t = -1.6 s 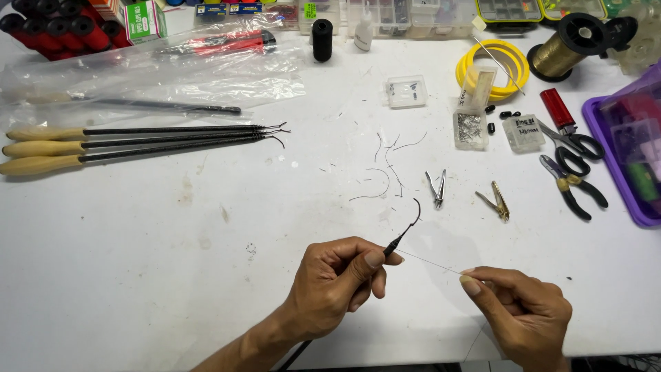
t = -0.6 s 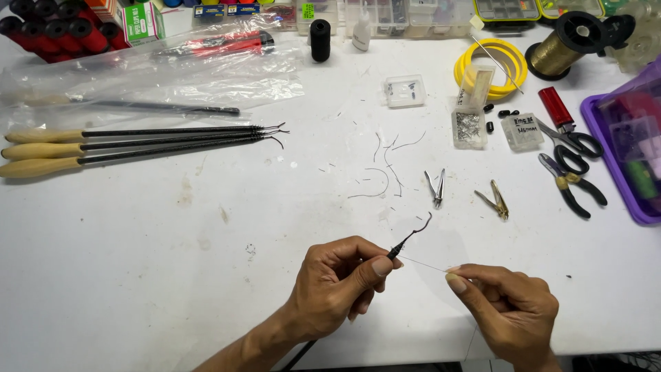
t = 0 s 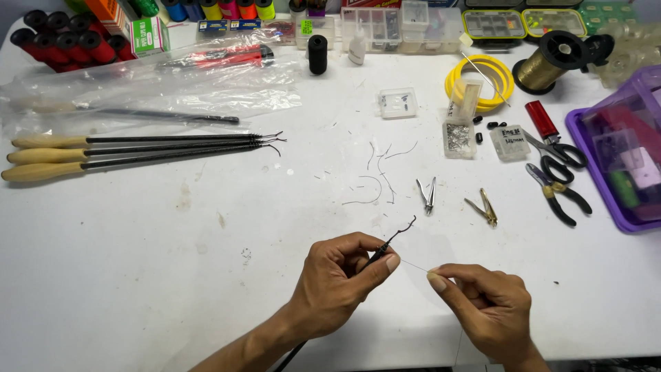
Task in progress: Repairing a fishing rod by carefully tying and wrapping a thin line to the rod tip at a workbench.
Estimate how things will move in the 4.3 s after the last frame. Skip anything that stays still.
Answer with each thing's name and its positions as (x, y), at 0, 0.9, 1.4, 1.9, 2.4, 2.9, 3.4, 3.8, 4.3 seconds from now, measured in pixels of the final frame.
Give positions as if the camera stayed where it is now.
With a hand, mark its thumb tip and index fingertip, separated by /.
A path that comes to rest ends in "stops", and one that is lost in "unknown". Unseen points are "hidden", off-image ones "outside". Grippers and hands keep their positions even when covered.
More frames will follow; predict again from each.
thin black fishing rod with curved tip: (373, 259) (358, 249) (356, 243) stops
thin fishing line: (415, 266) (432, 282) (410, 284) (403, 282) (406, 284) (406, 283) (404, 283) (400, 283) (398, 285)
long metal needle: (485, 79) (482, 66) (478, 69) (456, 83) (428, 101) (424, 102) (424, 103) (427, 149) (380, 219)
left hand: (394, 259)/(394, 265) (388, 250)/(382, 263) (385, 238)/(381, 251) (384, 234)/(379, 249) (383, 233)/(378, 249) (384, 233)/(377, 249) (383, 232)/(377, 249) (380, 230)/(377, 245) (377, 230)/(377, 244)
right hand: (435, 280)/(432, 278) (489, 69)/(497, 67) (487, 76)/(486, 76) (483, 92)/(485, 97) (439, 107)/(444, 110) (434, 108)/(439, 112) (434, 108)/(439, 112) (461, 165)/(466, 170) (423, 242)/(431, 235)

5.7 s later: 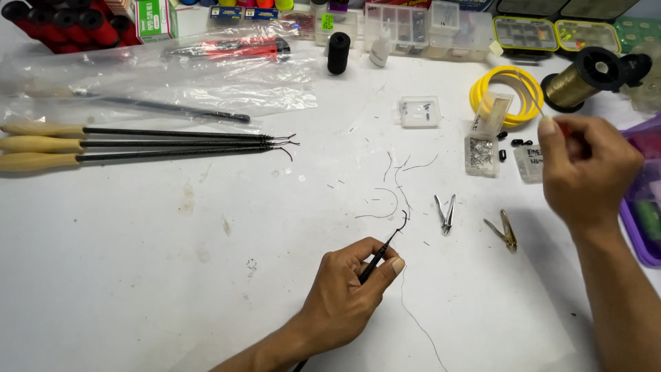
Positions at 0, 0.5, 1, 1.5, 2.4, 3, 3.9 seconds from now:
thin black fishing rod with curved tip: (372, 267) (370, 264) (371, 268) (368, 269) (378, 259) (381, 242) (426, 209)
thin fishing line: (418, 323) (419, 320) (423, 334) (441, 327) (443, 325) (434, 322) (450, 286)
long metal needle: (535, 103) (510, 87) (516, 95) stops
gold nail clipper: (505, 232) (505, 232) (505, 232) (505, 232) (505, 232) (503, 231) (482, 195)
left hand: (402, 261)/(393, 278) (402, 260)/(393, 275) (403, 260)/(398, 273) (407, 266)/(397, 271) (380, 265)/(394, 278) (389, 244)/(405, 253) (436, 214)/(445, 223)
right hand: (549, 121)/(551, 124) (517, 96)/(518, 95) (457, 249)/(396, 226) (420, 265)/(413, 279) (421, 265)/(415, 271) (487, 233)/(494, 221) (482, 198)/(480, 217)

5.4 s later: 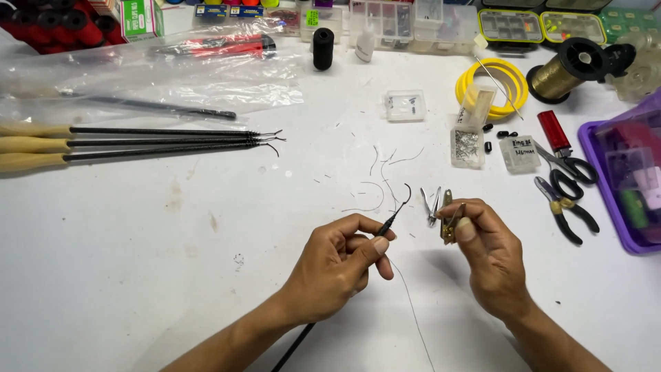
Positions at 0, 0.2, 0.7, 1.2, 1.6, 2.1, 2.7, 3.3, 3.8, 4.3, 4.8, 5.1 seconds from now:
thin black fishing rod with curved tip: (378, 236) (388, 248) (384, 251) (374, 242) (375, 242) (374, 250) stops
gold nail clipper: (450, 220) (433, 214) (426, 228) (431, 236) (417, 246) (415, 249) (434, 245) (418, 258) (418, 258) (415, 256) (426, 251) (470, 216)
left hand: (385, 241)/(393, 242) (396, 253)/(402, 255) (388, 255)/(399, 261) (384, 248)/(387, 258) (385, 247)/(396, 242) (393, 253)/(395, 257) (395, 254)/(399, 262) stops
right hand: (463, 223)/(443, 215) (426, 256)/(430, 202) (406, 265)/(419, 214) (411, 271)/(425, 231) (398, 283)/(412, 243) (402, 289)/(412, 245) (435, 265)/(480, 224) (414, 280)/(446, 261) (414, 281)/(444, 262) (414, 277)/(442, 262) (423, 276)/(453, 253) (453, 219)/(465, 200)

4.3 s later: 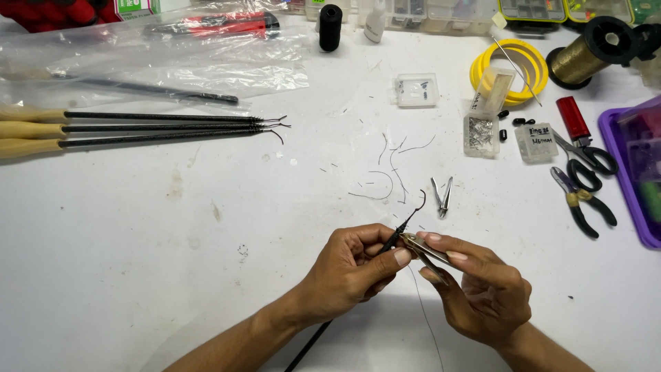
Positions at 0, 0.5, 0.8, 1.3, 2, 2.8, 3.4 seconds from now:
thin black fishing rod with curved tip: (387, 246) (389, 247) (385, 246) (380, 244) (363, 237) (371, 237) (374, 236)
thin fishing line: (426, 315) (428, 318) (428, 325) (433, 341) (521, 266) (526, 307) (576, 312)
gold nail clipper: (429, 253) (440, 248) (484, 210) (489, 225) stops
left hand: (409, 255)/(414, 256) (412, 257)/(414, 264) (411, 253)/(411, 261) (408, 248)/(411, 254) (392, 237)/(385, 245) (399, 238)/(393, 246) (398, 239)/(397, 230)
right hand: (427, 275)/(459, 261) (437, 273)/(471, 252) (466, 213)/(479, 193) (448, 259)/(397, 236) (634, 292)/(613, 294) (563, 272)/(569, 233) (420, 242)/(411, 246)

